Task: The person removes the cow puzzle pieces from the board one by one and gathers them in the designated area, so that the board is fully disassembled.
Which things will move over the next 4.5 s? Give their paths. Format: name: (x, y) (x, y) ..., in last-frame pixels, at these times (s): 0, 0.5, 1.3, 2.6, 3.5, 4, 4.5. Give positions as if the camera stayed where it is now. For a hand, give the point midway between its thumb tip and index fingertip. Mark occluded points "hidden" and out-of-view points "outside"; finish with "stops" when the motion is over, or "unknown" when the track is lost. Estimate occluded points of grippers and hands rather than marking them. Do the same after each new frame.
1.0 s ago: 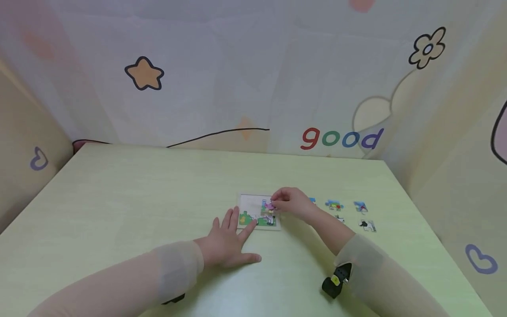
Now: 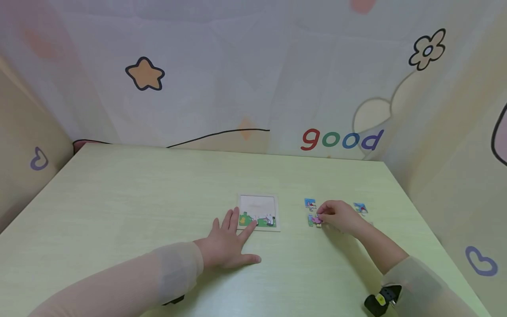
green, white and black corner puzzle piece: (270, 221) (270, 221) (269, 221) (309, 222) (358, 235) (374, 244) (375, 247)
right hand: (315, 213) (312, 211) (271, 212) (308, 210) (352, 224) (365, 232) (351, 222)

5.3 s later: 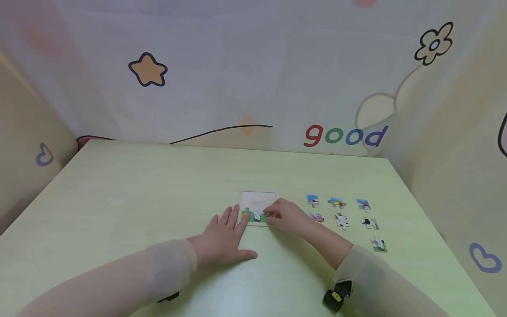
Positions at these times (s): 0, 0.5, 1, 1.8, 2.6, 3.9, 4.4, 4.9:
green edge puzzle piece with cow legs: (259, 217) (260, 216) (259, 220) (313, 218) (341, 233) (352, 241) stops
right hand: (267, 213) (266, 211) (264, 218) (314, 209) (340, 225) (326, 218) (276, 212) (259, 210)

